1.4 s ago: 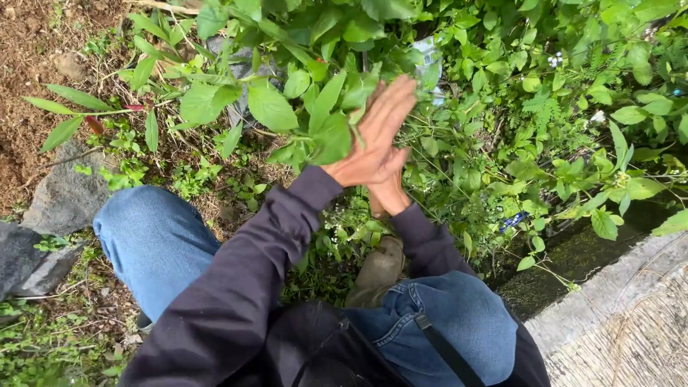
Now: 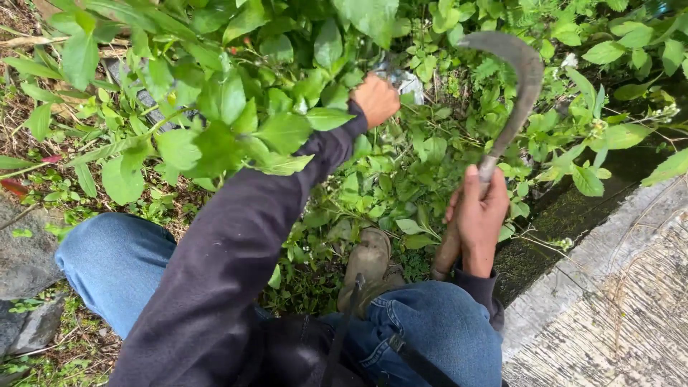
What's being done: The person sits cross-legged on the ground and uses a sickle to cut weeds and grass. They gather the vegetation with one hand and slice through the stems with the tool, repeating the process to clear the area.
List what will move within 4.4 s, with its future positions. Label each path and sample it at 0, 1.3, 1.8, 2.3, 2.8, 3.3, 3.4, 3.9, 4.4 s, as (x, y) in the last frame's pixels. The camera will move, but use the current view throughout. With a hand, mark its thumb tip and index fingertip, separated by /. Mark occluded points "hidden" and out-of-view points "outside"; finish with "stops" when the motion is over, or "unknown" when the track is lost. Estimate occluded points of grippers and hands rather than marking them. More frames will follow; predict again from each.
sickle with wooden handle: (489, 167) (402, 203) (396, 235) (340, 89) (357, 176) (370, 164) (368, 167) (354, 174) (363, 176)
bunch of leafy green weeds: hidden (292, 125) (234, 67) (229, 114) (254, 112) (252, 150) (248, 151) (243, 169) (221, 168)
left hand: (386, 97)/(381, 103) (329, 152)/(319, 147) (278, 100)/(275, 96) (281, 132)/(281, 121) (281, 89)/(284, 74) (303, 141)/(308, 133) (306, 138)/(306, 134) (291, 152)/(293, 138) (265, 148)/(263, 148)
right hand: (474, 167)/(466, 172) (387, 211)/(399, 228) (385, 245)/(390, 254) (335, 109)/(348, 121) (336, 170)/(335, 187) (354, 171)/(362, 193) (349, 167)/(356, 188) (340, 180)/(351, 201) (346, 181)/(358, 194)

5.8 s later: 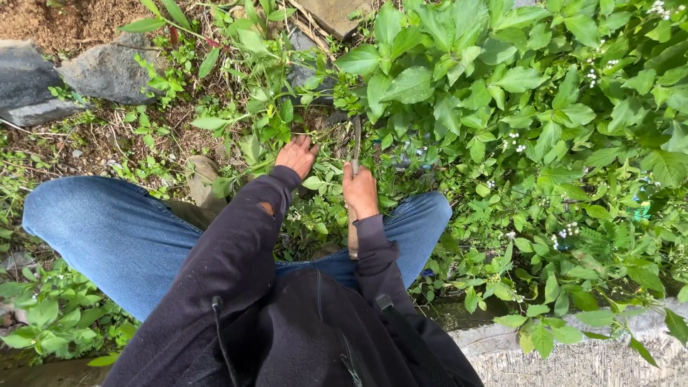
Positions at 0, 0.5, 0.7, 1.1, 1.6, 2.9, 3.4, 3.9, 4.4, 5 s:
sickle with wooden handle: (355, 169) (365, 198) (376, 179) (360, 186) (353, 202) (362, 191) (359, 176) (359, 184) (362, 153) (362, 195)
bunch of leafy green weeds: (275, 129) (272, 139) (275, 135) (274, 144) (275, 129) (307, 93) (323, 73) (313, 64) (315, 38) (347, 70)
left hand: (311, 157)/(318, 151) (306, 157)/(312, 153) (310, 182)/(316, 150) (304, 170)/(305, 166) (309, 165)/(320, 148) (328, 126)/(336, 121) (347, 110)/(356, 100) (337, 108)/(338, 108) (338, 84)/(350, 73) (356, 120)/(354, 120)
right hand: (347, 170)/(349, 180) (358, 184)/(356, 197) (366, 180)/(363, 193) (347, 187)/(350, 199) (348, 198)/(345, 212) (354, 182)/(351, 198) (353, 173)/(348, 186) (351, 183)/(348, 196) (351, 154)/(347, 168) (358, 192)/(350, 205)

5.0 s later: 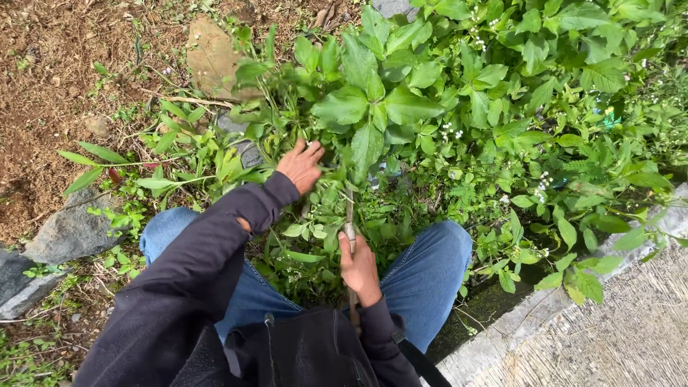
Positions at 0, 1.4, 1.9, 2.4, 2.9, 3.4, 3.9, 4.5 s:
sickle with wooden handle: (349, 231) (368, 228) (356, 206) (356, 211) (369, 210) (351, 206) (351, 203) (346, 189)
bunch of leafy green weeds: (285, 129) (285, 127) (287, 133) (283, 129) (251, 118) (269, 113) (267, 127) (254, 125)
left hand: (313, 166)/(312, 168) (329, 171)/(327, 176) (321, 171)/(327, 166) (319, 166)/(320, 165) (290, 149)/(304, 137) (308, 146)/(321, 133) (306, 158)/(311, 157) (297, 158)/(304, 149)
right hand: (344, 231)/(343, 246) (358, 237)/(360, 249) (347, 209)/(347, 222) (346, 213)/(348, 227) (361, 214)/(359, 226) (346, 208)/(344, 216) (346, 200)/(345, 213) (337, 193)/(340, 204)

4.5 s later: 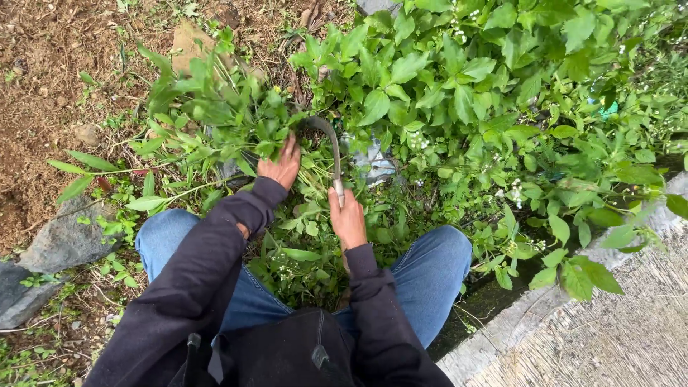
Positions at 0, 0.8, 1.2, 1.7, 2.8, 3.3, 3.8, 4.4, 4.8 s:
sickle with wooden handle: (339, 188) (331, 199) (339, 215) (384, 224) (369, 200) (361, 215) (360, 209) (367, 170) (358, 175)
bunch of leafy green weeds: (245, 127) (246, 114) (248, 115) (288, 121) (290, 116) (284, 114) (274, 120) (270, 108) (269, 104)
left hand: (289, 158)/(297, 149) (286, 152)/(293, 139) (294, 152)/(296, 152) (326, 148)/(328, 148) (328, 151)/(328, 150) (321, 151)/(323, 148) (315, 153)/(317, 151) (319, 132)/(328, 121) (305, 132)/(305, 128)
right hand: (330, 192)/(334, 203) (327, 200)/(328, 210) (333, 220)/(336, 233) (375, 225)/(368, 237) (359, 207)/(357, 219) (357, 214)/(355, 225) (356, 211)/(353, 221) (361, 173)/(354, 187) (353, 178)/(352, 189)

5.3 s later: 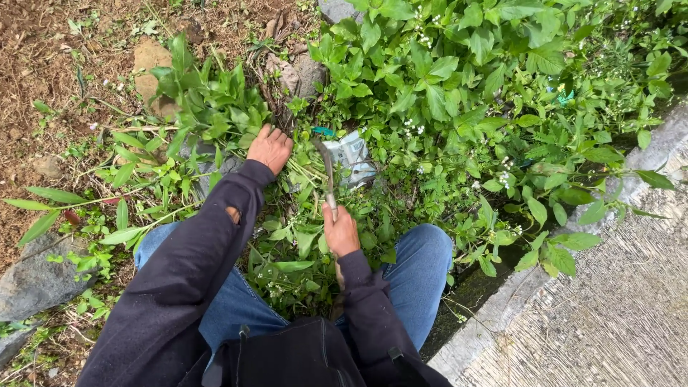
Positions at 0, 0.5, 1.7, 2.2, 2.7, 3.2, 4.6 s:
sickle with wooden handle: (331, 201) (349, 209) (347, 177) (372, 196) (389, 215) (509, 142) (406, 220)
bunch of leafy green weeds: (239, 120) (260, 119) (286, 100) (296, 113) (327, 125) (372, 150) (341, 149)
left hand: (287, 142)/(286, 143) (307, 147)/(305, 148) (313, 138)/(311, 139) (331, 148)/(331, 150) (349, 165)/(344, 167) (397, 187)/(400, 184) (370, 168)/(371, 168)
right hand: (325, 200)/(328, 213) (343, 213)/(340, 228) (341, 182)/(339, 196) (365, 199)/(361, 211) (378, 213)/(371, 229) (494, 156)/(494, 167) (397, 215)/(397, 231)

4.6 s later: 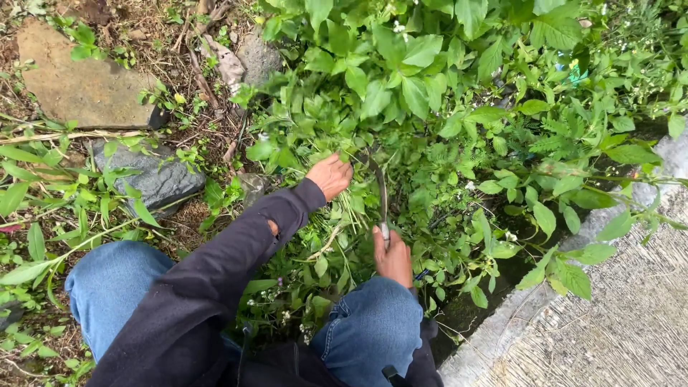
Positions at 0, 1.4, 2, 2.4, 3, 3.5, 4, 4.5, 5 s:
sickle with wooden handle: (385, 230) (377, 181) (375, 174) (392, 123) (361, 154) (351, 148) (371, 143) (382, 141) (383, 173)
bunch of leafy green weeds: (310, 145) (296, 102) (295, 124) (283, 109) (277, 120) (276, 95) (271, 120) (268, 132) (261, 129)
left hand: (344, 167)/(346, 166) (335, 128)/(330, 128) (321, 122)/(332, 116) (323, 112)/(342, 106) (301, 127)/(313, 117) (324, 111)/(323, 100) (319, 123)/(314, 116) (314, 138)/(314, 130) (311, 135)/(310, 132)
right hand: (374, 225)/(375, 242) (370, 179)/(368, 194) (366, 173)/(368, 188) (380, 129)/(390, 150) (347, 152)/(354, 174) (337, 151)/(355, 165) (363, 144)/(369, 165) (372, 149)/(378, 166) (374, 178)/(382, 193)

